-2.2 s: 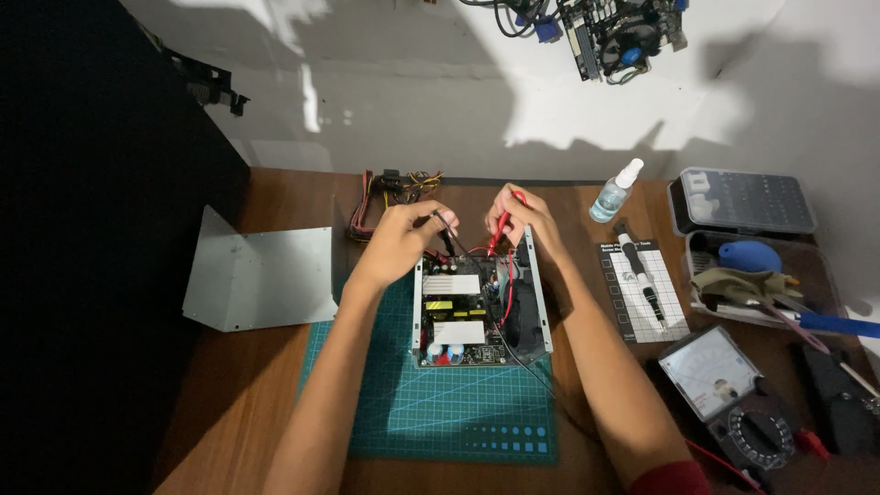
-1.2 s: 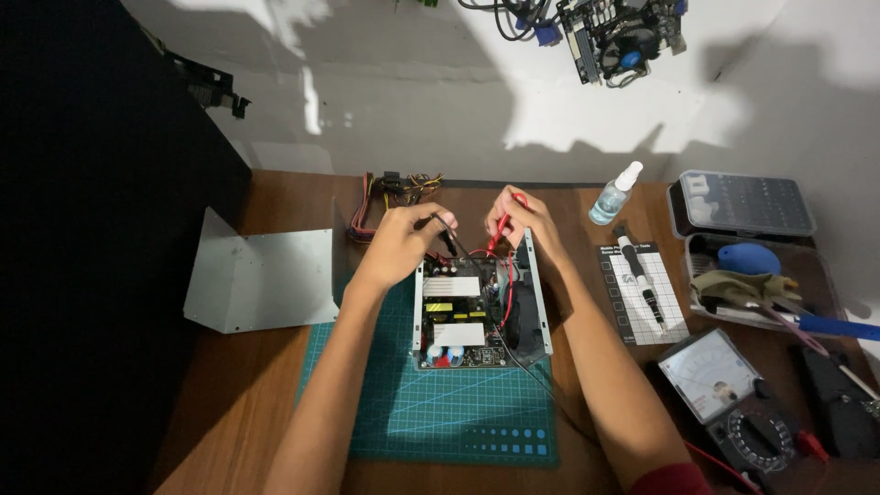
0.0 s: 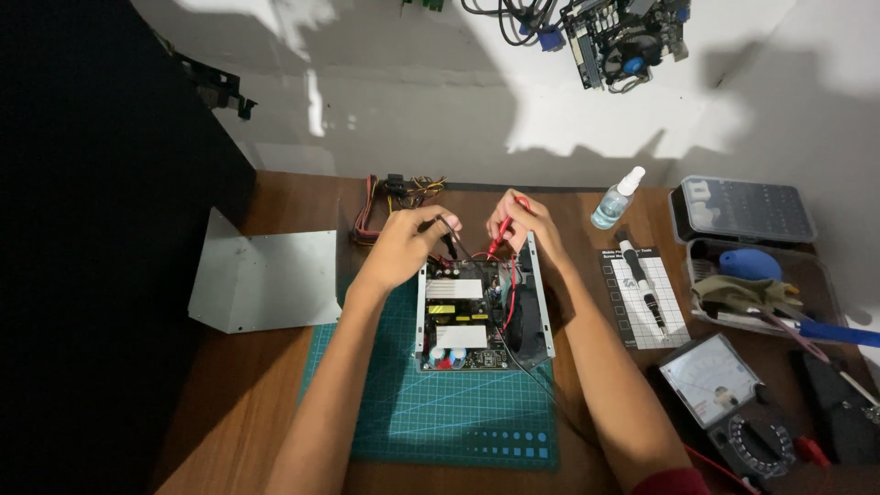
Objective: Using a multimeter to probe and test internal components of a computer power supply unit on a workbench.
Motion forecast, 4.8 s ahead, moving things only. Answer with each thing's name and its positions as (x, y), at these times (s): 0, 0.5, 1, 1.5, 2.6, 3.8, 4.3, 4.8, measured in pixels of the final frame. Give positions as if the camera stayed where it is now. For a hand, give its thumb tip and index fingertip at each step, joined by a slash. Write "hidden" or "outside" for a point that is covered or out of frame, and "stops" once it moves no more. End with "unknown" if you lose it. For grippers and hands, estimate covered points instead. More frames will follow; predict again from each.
left hand: (454, 217)/(461, 228) (455, 215)/(463, 228) (455, 213)/(465, 229) (459, 217)/(467, 229) (459, 213)/(466, 229) (458, 221)/(468, 222) (460, 223)/(468, 226) (469, 229)/(474, 233)

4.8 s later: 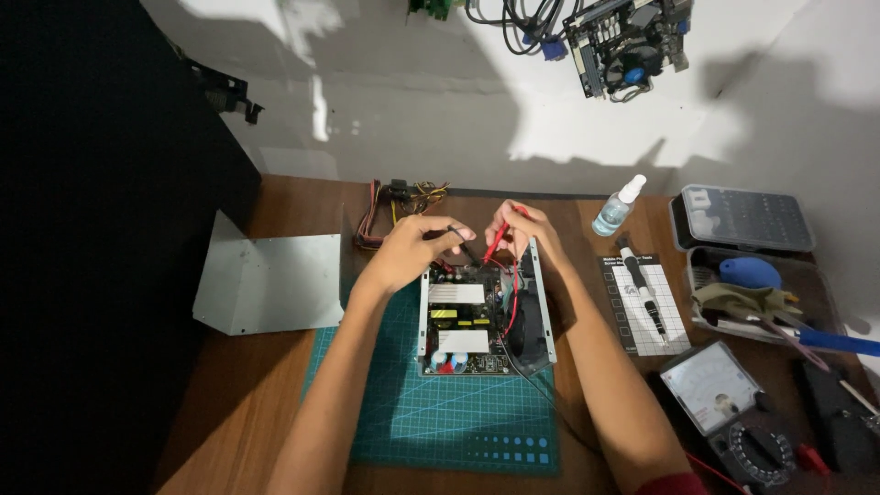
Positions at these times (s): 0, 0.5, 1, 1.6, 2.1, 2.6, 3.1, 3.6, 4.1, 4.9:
left hand: (472, 234)/(476, 238) (463, 228)/(465, 254) (462, 232)/(465, 255) (462, 231)/(462, 253) (457, 232)/(465, 251) (458, 232)/(466, 250) (470, 229)/(473, 244) (470, 231)/(474, 246) (471, 238)/(473, 257) (464, 243)/(476, 254)
right hand: (499, 207)/(494, 226) (501, 207)/(496, 226) (497, 209)/(494, 227) (496, 211)/(494, 230) (493, 213)/(496, 232) (494, 213)/(496, 233) (515, 199)/(510, 218) (512, 199)/(509, 220) (508, 200)/(506, 224) (497, 208)/(498, 231)

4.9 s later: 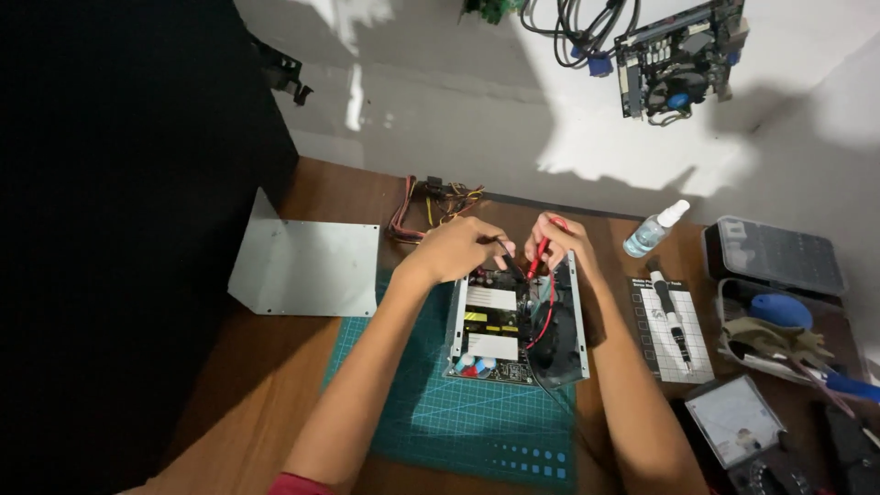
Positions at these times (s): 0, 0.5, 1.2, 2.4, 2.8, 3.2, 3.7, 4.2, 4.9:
black multimeter probe: (509, 258) (509, 258) (508, 259) (509, 259) (510, 259) (510, 258) (508, 258) (505, 260) (498, 243)
left hand: (505, 249)/(515, 261) (503, 247)/(513, 261) (503, 249)/(512, 263) (503, 248)/(514, 258) (506, 248)/(516, 261) (509, 245)/(513, 260) (511, 245)/(512, 262) (510, 244)/(512, 264) (497, 219)/(499, 242)
right hand: (537, 217)/(534, 240) (538, 216)/(536, 239) (538, 217)/(535, 239) (537, 220)/(537, 241) (535, 219)/(536, 241) (534, 219)/(535, 242) (536, 220)/(535, 241) (540, 217)/(535, 238) (571, 223)/(560, 220)

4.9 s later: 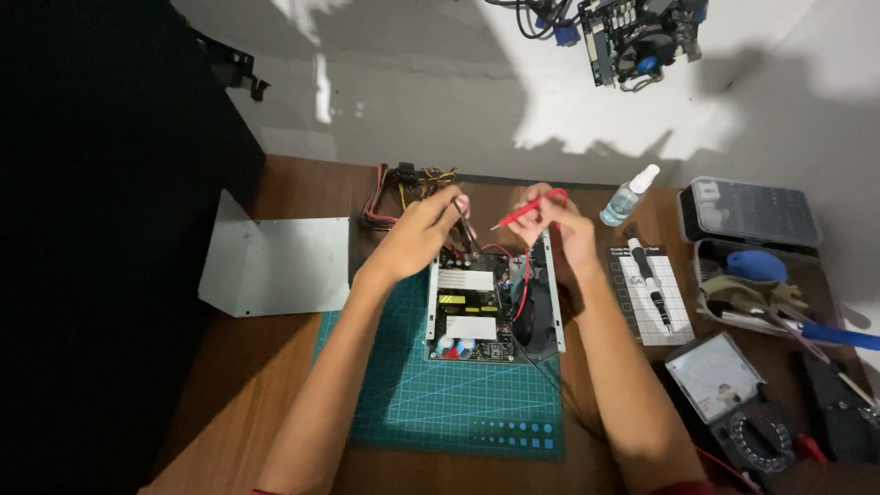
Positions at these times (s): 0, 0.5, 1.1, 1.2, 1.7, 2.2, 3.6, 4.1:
red multimeter probe: (525, 209) (517, 220) (514, 219) (513, 220) (514, 222) (510, 226) (505, 235) (504, 237)
black multimeter probe: (465, 224) (466, 243) stops
left hand: (461, 200)/(466, 223) (470, 235)/(467, 238) (470, 238)/(469, 243) (469, 235)/(470, 241) (471, 233)/(470, 241) (472, 232)/(471, 236) (472, 228)/(469, 232) (465, 229)/(460, 243)
right hand: (540, 197)/(529, 196) (522, 201)/(515, 210) (523, 201)/(520, 209) (522, 203)/(521, 210) (520, 202)/(514, 213) (517, 205)/(504, 223) (507, 217)/(499, 229) (507, 219)/(500, 233)

